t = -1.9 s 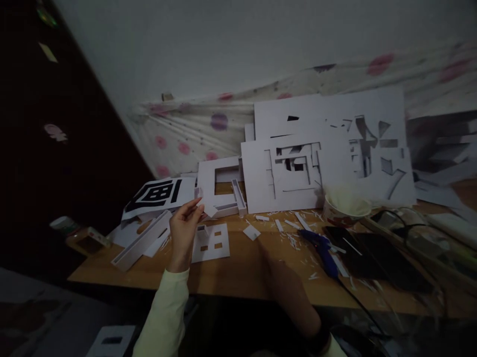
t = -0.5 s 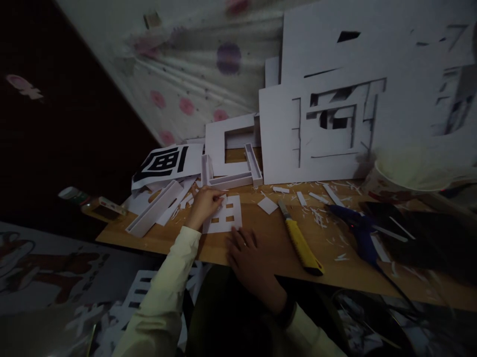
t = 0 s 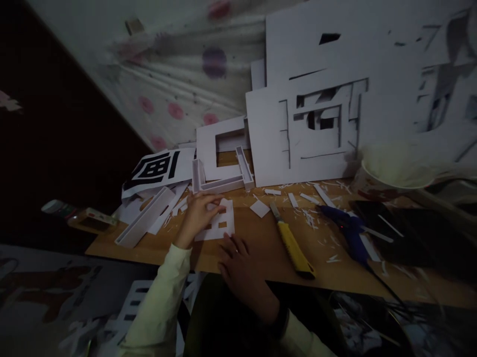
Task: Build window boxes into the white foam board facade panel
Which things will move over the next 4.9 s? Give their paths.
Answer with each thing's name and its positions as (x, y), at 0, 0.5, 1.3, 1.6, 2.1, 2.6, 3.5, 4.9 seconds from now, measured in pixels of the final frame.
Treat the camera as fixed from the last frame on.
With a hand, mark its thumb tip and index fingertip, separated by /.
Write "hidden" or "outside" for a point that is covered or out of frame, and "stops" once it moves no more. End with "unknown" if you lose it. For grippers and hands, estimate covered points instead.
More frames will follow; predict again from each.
small white foam board rectangle: (221, 204) (232, 209) (250, 218) (252, 222) (248, 223) (247, 224) (247, 224) (239, 219)
yellow utility knife: (291, 243) (287, 227) (267, 231) (282, 229) (259, 237) (259, 237) hidden hidden
left hand: (223, 207)/(225, 198) (246, 218)/(251, 218) (247, 220)/(243, 210) (247, 221)/(244, 214) (243, 223)/(247, 221) (241, 224)/(246, 222) (241, 224)/(245, 222) (233, 215)/(227, 216)
right hand: (219, 265)/(216, 251) (289, 236)/(288, 223) (273, 246)/(266, 221) (281, 239)/(278, 227) (269, 257)/(256, 228) stops

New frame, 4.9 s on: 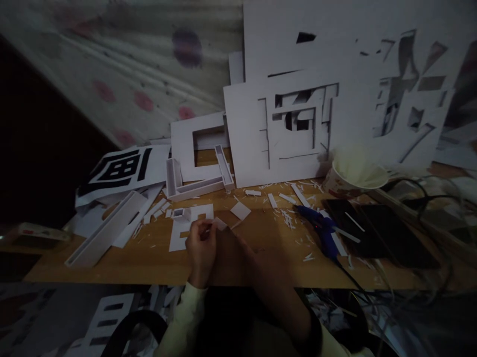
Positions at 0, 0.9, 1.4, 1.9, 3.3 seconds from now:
small white foam board rectangle: (219, 224) (224, 235) (213, 234) (217, 239) (213, 242)
yellow utility knife: hidden (238, 245) (249, 232) (239, 255) (228, 249)
left hand: (212, 220)/(206, 221) (217, 239)/(217, 237) (204, 240)/(203, 240) (208, 247)/(209, 247) (201, 250)/(199, 249)
right hand: (251, 262)/(236, 234) (250, 268)/(233, 237) (261, 259)/(247, 230) (253, 276)/(228, 247) (251, 276)/(228, 248)

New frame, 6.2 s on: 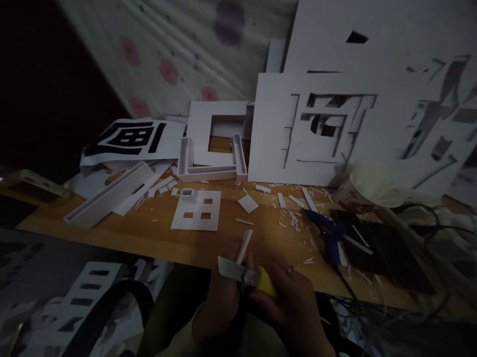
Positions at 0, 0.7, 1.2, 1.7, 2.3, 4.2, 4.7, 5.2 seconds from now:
small white foam board rectangle: (244, 247) (246, 247) (246, 248) (250, 249) (240, 247) hidden (250, 245) (229, 232)
yellow utility knife: (256, 279) (256, 278) (259, 279) (262, 278) (287, 266) (274, 269) (285, 232) (280, 242)
right hand: (247, 293)/(258, 277) (249, 291)/(259, 278) (249, 292)/(260, 276) (253, 291)/(263, 273) (278, 270)/(277, 266) (273, 273)/(273, 266) (281, 235)/(282, 234) (273, 247)/(271, 240)

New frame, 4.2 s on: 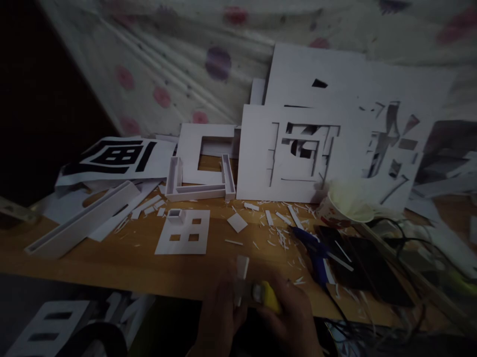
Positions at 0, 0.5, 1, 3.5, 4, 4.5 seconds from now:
small white foam board rectangle: hidden (239, 269) (217, 255) (229, 277) (229, 283) (231, 287)
yellow utility knife: (263, 295) (273, 252) (269, 263) (245, 316) (265, 303) (258, 296)
right hand: (263, 299)/(263, 290) (270, 256)/(271, 253) (262, 269)/(260, 261) (233, 325)/(247, 323) (253, 305)/(261, 310) (251, 303)/(256, 306)

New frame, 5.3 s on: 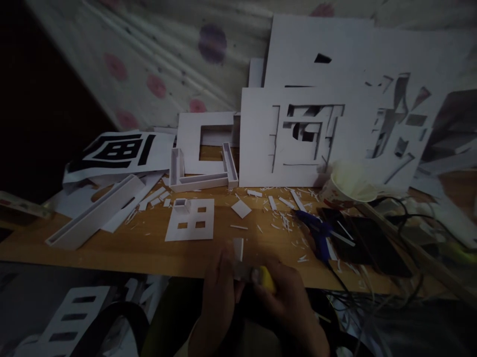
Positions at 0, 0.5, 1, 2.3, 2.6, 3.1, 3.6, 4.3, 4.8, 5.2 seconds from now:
small white foam board rectangle: (238, 254) (243, 258) hidden (196, 204) stops
yellow utility knife: (260, 277) (268, 281) (276, 253) (281, 239) stops
right hand: (255, 274)/(261, 282) (259, 276)/(263, 280) (270, 250)/(269, 261) (189, 273)/(193, 244) (187, 289)/(188, 255) (189, 283)/(193, 245) (191, 282)/(194, 246) (193, 279)/(194, 245) (239, 269)/(235, 260) (309, 257)/(309, 254)

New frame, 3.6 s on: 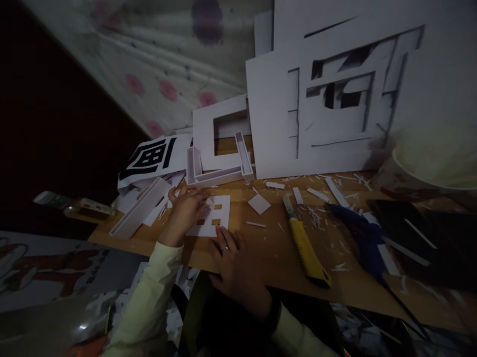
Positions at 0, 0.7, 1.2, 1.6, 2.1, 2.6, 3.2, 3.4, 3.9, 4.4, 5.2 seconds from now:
small white foam board rectangle: (209, 203) (209, 204) (209, 203) (207, 203) (207, 202) (221, 214) (222, 214) (223, 214) (222, 214) (223, 215) (219, 214)
white foam facade panel with four windows: (211, 216) (211, 216) (211, 216) (211, 216) (211, 216) (224, 230) (223, 229) stops
left hand: (205, 202)/(210, 198) (205, 203)/(210, 200) (206, 203)/(211, 200) (205, 201)/(211, 199) (205, 203)/(210, 198) (220, 212)/(225, 208) (220, 215)/(224, 210) (220, 215)/(224, 210) (219, 216)/(223, 210) (220, 215)/(224, 210) (214, 220)/(213, 211)
right hand: (208, 276)/(209, 243) (210, 274)/(209, 241) (246, 274)/(241, 264) (340, 272)/(342, 266) (219, 250)/(212, 232) (218, 253)/(218, 245) (224, 244)/(223, 237) (240, 230)/(236, 221) (245, 229)/(239, 222) (239, 234)/(235, 228) (307, 257)/(317, 268)

